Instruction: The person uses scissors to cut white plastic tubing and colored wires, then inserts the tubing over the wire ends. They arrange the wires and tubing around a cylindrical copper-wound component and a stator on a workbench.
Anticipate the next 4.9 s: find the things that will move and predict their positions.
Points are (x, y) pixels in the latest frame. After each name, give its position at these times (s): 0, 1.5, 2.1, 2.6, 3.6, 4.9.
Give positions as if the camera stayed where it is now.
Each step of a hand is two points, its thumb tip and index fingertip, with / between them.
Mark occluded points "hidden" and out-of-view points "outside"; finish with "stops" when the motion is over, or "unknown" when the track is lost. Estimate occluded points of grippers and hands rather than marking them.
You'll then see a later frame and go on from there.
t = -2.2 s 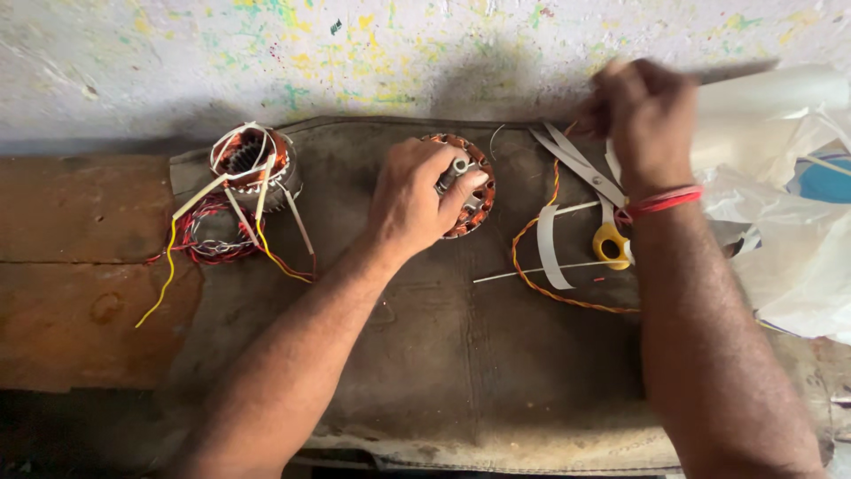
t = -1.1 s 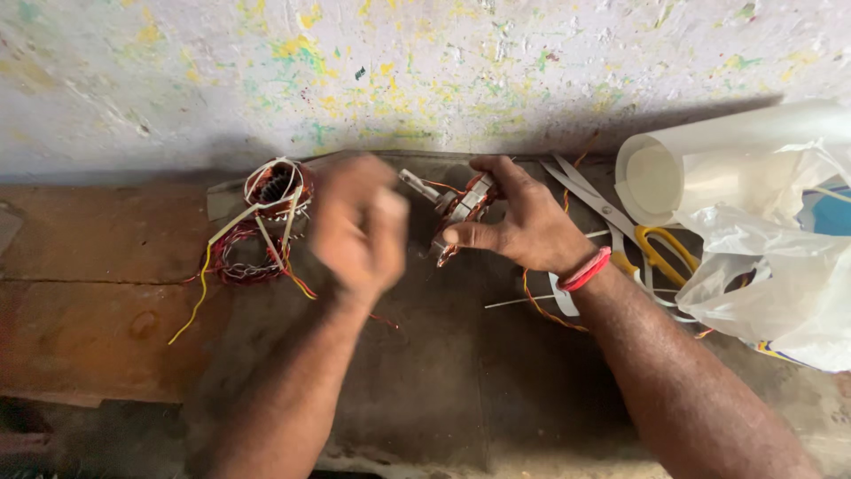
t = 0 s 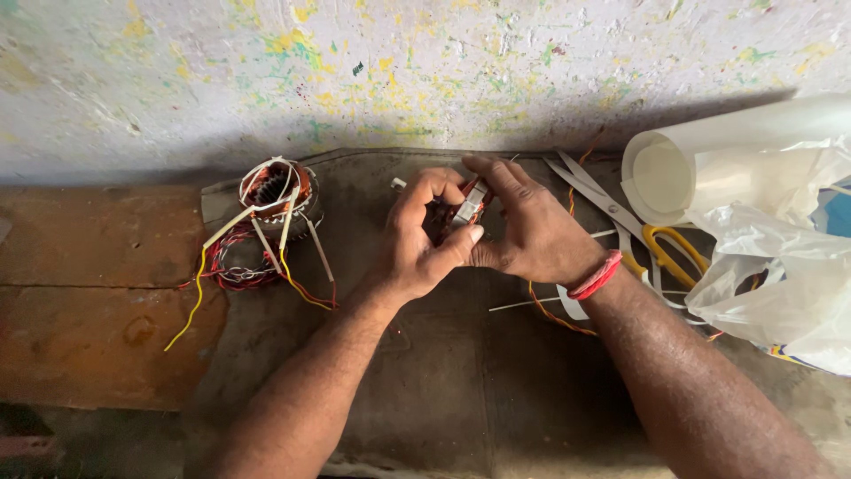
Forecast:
left hand: (472, 232)/(454, 205) (482, 231)/(452, 200) (483, 238)/(457, 199) (475, 230)/(449, 199) (467, 224)/(455, 183) (460, 218)/(444, 176)
right hand: (457, 258)/(465, 156) (487, 211)/(477, 159) (493, 221)/(478, 161) (488, 211)/(468, 167) (477, 211)/(483, 191) (474, 205)/(476, 195)

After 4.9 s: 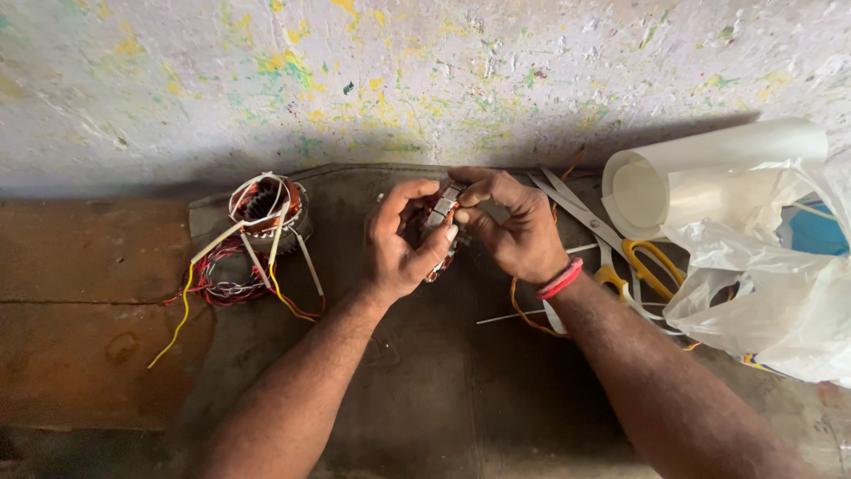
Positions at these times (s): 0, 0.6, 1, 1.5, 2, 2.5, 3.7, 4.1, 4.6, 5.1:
copper-wound disc stator with shaft: (439, 224) (444, 223) (451, 215) (454, 220) (453, 218) (451, 220) (452, 219) (459, 219) (460, 220) (448, 221)
yellow-handled scissors: (597, 226) (597, 226) (596, 225) (593, 158) (602, 161) (597, 162) (636, 166) (587, 179) (580, 176) (591, 143)
left hand: (448, 229)/(433, 189) (443, 220)/(429, 191) (458, 233)/(442, 197) (465, 241)/(446, 203) (462, 239)/(444, 200) (459, 236)/(441, 200) (463, 240)/(445, 200) (471, 243)/(455, 203) (474, 245)/(456, 205) (451, 229)/(436, 198)
right hand: (461, 216)/(463, 207) (522, 209)/(538, 193) (566, 205)/(576, 174) (606, 122)/(599, 129) (614, 123)/(647, 100) (611, 122)/(609, 105) (558, 164)/(536, 154) (511, 188)/(507, 188) (504, 191)/(501, 189) (537, 171)/(541, 192)

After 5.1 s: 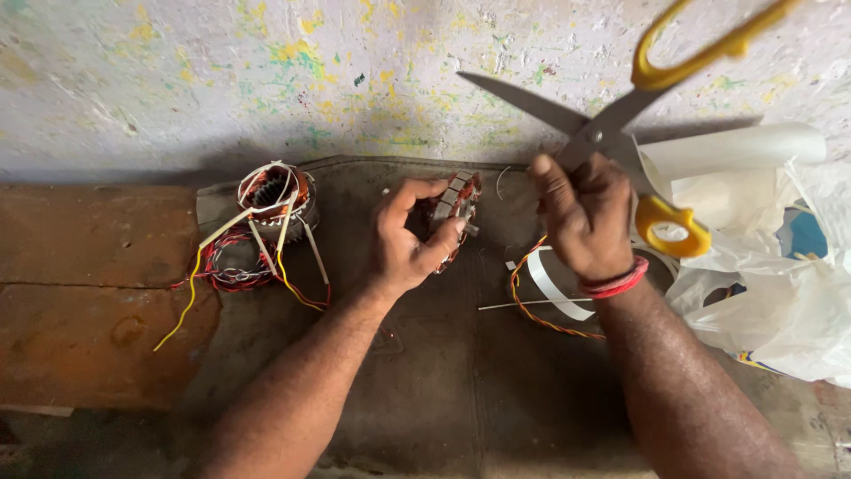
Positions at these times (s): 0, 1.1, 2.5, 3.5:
copper-wound disc stator with shaft: (452, 213) (455, 209) (466, 203) (467, 202)
yellow-handled scissors: (597, 136) (544, 184) (530, 187) (530, 187)
right hand: (542, 164)/(545, 185) (540, 210)/(555, 194) (480, 192)/(488, 202) (479, 192)/(491, 203)

